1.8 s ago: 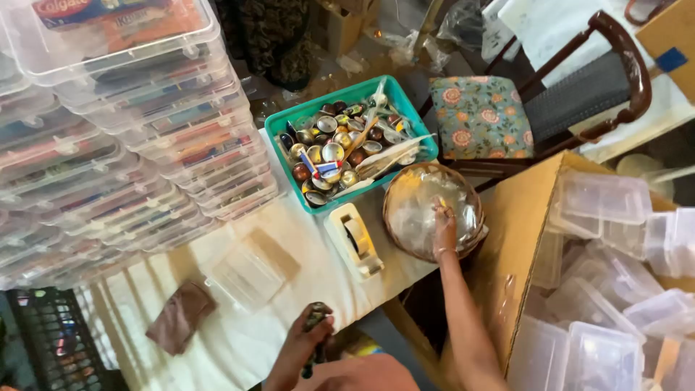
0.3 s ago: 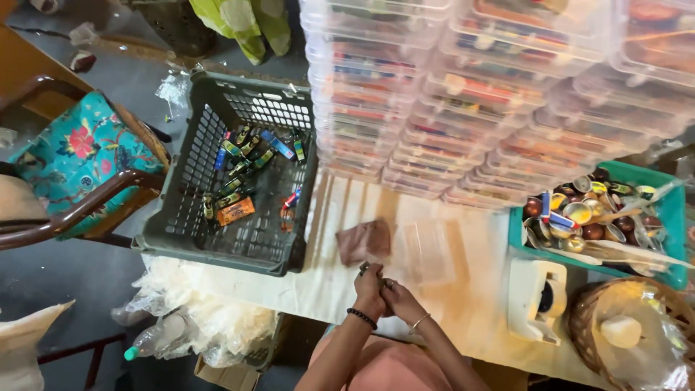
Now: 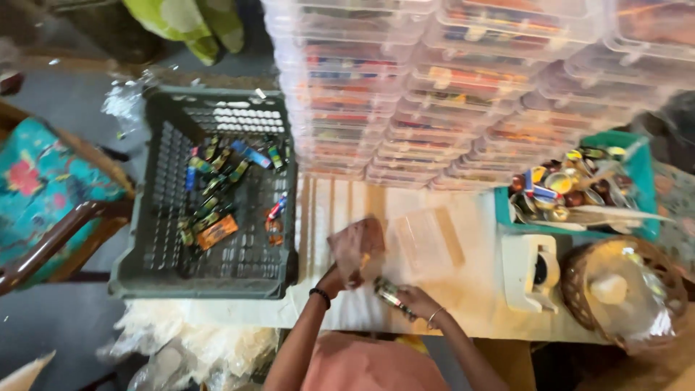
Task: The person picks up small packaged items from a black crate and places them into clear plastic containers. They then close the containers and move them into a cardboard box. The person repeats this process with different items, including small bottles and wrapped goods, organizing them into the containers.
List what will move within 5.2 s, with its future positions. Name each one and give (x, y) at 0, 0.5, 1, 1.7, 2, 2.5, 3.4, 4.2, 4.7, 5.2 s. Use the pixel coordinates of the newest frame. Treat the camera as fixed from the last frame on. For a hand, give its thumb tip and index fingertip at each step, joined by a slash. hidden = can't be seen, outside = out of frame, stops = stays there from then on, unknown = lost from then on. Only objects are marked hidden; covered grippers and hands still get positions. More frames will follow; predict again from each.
brown cloth: (357, 248) (372, 198) stops
small dark bottle with green label: (391, 291) (439, 257) (413, 271) (409, 268) (392, 266) (381, 261) (348, 251) stops
small dark bottle with green label: (397, 304) (419, 265) (419, 265) (419, 265) (419, 265) (419, 265) (399, 268) (372, 270) (341, 272) (341, 272)
clear plastic lidded container: (426, 240) (426, 240) (426, 240) (426, 240) (426, 240) (426, 240) (426, 240) (426, 240) (426, 240) (439, 249)
small clear plastic bag: hidden hidden hidden hidden hidden (370, 261) (344, 256) (341, 263) stops
left hand: (353, 254)/(356, 255) (363, 244)/(371, 236) (363, 264)/(361, 255) (366, 264)/(366, 269) (373, 272)/(365, 272) (379, 271)/(369, 274) (370, 277)/(361, 273) (368, 281)/(362, 276) (349, 288)/(353, 293) (343, 289)/(346, 286)
right hand: (395, 294)/(389, 291) (437, 265)/(441, 264) (427, 288)/(425, 281) (421, 277)/(416, 272) (406, 268)/(401, 271) (395, 268)/(400, 262) (400, 276)/(405, 262) (384, 252)/(382, 267) (405, 258)/(401, 255) (424, 272)/(414, 270)

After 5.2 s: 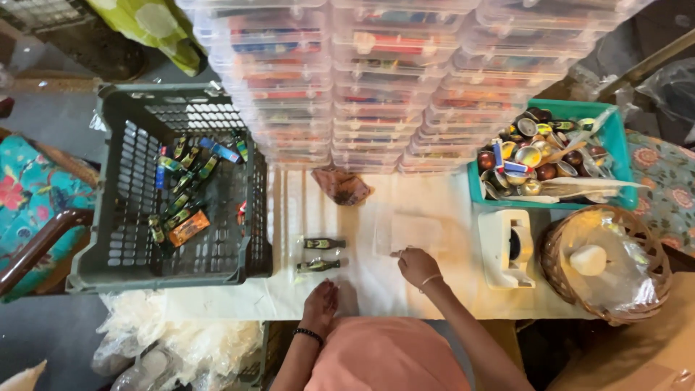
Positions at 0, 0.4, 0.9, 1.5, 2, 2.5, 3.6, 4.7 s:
small dark bottle with green label: (324, 243) (324, 243) (324, 243) (326, 248) (403, 253) (406, 254) (402, 256) hidden
small dark bottle with green label: (318, 265) (318, 265) (318, 265) (321, 268) (402, 264) (404, 266) (402, 268) hidden
clear plastic lidded container: (410, 234) (408, 240) (408, 240) (409, 246) (409, 246) (413, 249) (403, 263) hidden
small clear plastic bag: (319, 256) (319, 256) (319, 256) (321, 259) (402, 258) (404, 261) (401, 263) hidden
left hand: (325, 282)/(328, 280) (326, 285)/(329, 283) (328, 281)/(330, 280) (310, 276)/(315, 284) (399, 273)/(399, 279) (389, 275)/(390, 251) (386, 292)/(384, 255) (347, 295)/(351, 283)
right hand: (402, 259)/(393, 258) (404, 264)/(389, 219) (402, 261)/(392, 218) (333, 237)/(331, 234) (417, 236)/(416, 235) (430, 275)/(420, 250) (420, 291)/(418, 250) unknown

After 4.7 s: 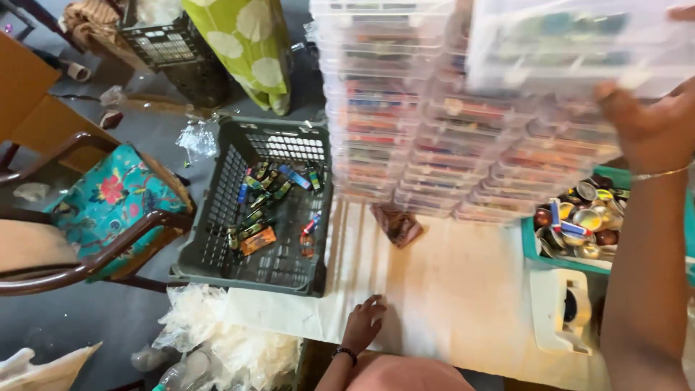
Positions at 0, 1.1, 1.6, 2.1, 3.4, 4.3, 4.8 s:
clear plastic lidded container: hidden outside outside (536, 313) (482, 288) stops
rounded white lump: (645, 337) (645, 337) (645, 337) (645, 337) outside (665, 344) (665, 344)
small clear plastic bag: hidden hidden hidden hidden (602, 289) (472, 282) (426, 272)

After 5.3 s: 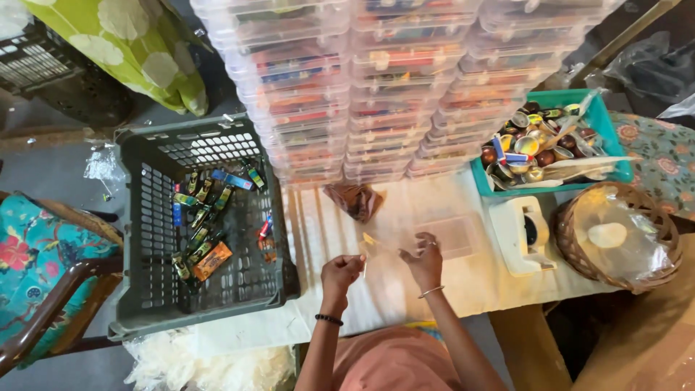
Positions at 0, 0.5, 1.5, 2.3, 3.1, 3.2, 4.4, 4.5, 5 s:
small clear plastic bag: (379, 254) (366, 253) (369, 246) (365, 253) (382, 256) (381, 255) (387, 259) (383, 253) (360, 250)
left hand: (362, 256)/(362, 262) (370, 260)/(350, 262) (372, 266)/(361, 229) (362, 251)/(340, 248) (349, 245)/(354, 250) (347, 243)/(356, 251) (353, 256)/(355, 257) (348, 258)/(348, 256) (338, 241)/(360, 234)
right hand: (401, 250)/(405, 238) (373, 261)/(381, 256) (370, 263)/(360, 257) (395, 240)/(378, 228) (406, 245)/(389, 229) (408, 244)/(390, 228) (411, 254)/(395, 237) (410, 253)/(394, 235) (369, 275)/(348, 258)

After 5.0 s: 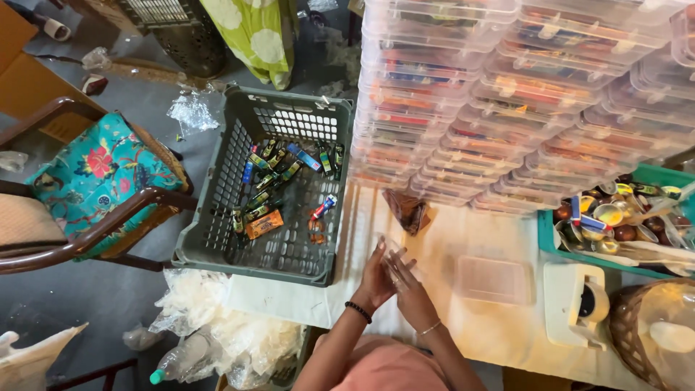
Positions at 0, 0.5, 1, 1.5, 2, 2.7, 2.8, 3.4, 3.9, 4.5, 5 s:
small clear plastic bag: (395, 258) (390, 254) (381, 253) (381, 253) (382, 253) (384, 245) (386, 240) (393, 249) (402, 245) (414, 240) (397, 251)
small dark bottle with green label: (258, 213) (258, 213) (258, 213) (274, 208) (407, 235) (396, 261) (401, 257) (411, 257) (404, 253) (402, 238) (386, 247)
left hand: (377, 243)/(397, 243) (388, 250)/(387, 236) (372, 254)/(373, 239) (371, 261)/(373, 252) (374, 239)/(374, 234) (378, 237)/(378, 221) (381, 239)/(387, 226) (388, 237)/(394, 228) (403, 250)/(408, 247) (415, 258)/(421, 253) (401, 265)/(404, 263)
right hand: (398, 285)/(384, 261) (394, 281)/(384, 266) (355, 287)/(342, 279) (302, 204)/(296, 198) (436, 256)/(440, 243) (408, 283)/(410, 274) (414, 282)/(417, 275) (420, 279)/(422, 276) (408, 273)/(416, 273) (419, 273)/(426, 274) (439, 273)/(429, 264)

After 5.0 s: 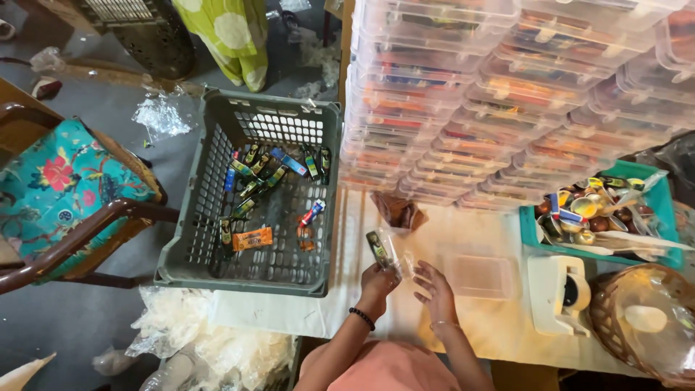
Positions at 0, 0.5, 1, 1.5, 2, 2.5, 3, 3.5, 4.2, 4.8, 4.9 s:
small clear plastic bag: (389, 252) (395, 262) (384, 267) (376, 281) (371, 285) (370, 253) (362, 250) (372, 248) stops
small dark bottle with green label: (379, 250) (382, 263) (376, 265) (369, 274) (364, 281) (366, 251) (360, 246) (363, 244) (367, 249) stops
small blue toothpaste box: (288, 161) (288, 161) (288, 161) (288, 161) (293, 163) (271, 171) (420, 280) (405, 285) (385, 262) (382, 251) (379, 251)
left hand: (394, 267)/(396, 264) (386, 282)/(389, 278) (391, 274)/(394, 268) (382, 282)/(383, 276) (382, 294)/(377, 285) (384, 267)/(382, 260) (386, 267)/(353, 246) (384, 273)/(375, 249) (388, 286)/(381, 262) (339, 253)/(347, 240) (264, 204)/(263, 207)
right hand: (433, 272)/(421, 264) (411, 260)/(407, 262) (421, 280)/(422, 259) (387, 208)/(387, 189) (298, 195)/(286, 185) (285, 193)/(280, 188) (418, 304)/(426, 286) (412, 304)/(416, 287) (397, 278)/(398, 273) (407, 279)/(403, 267) (412, 283)/(410, 268)

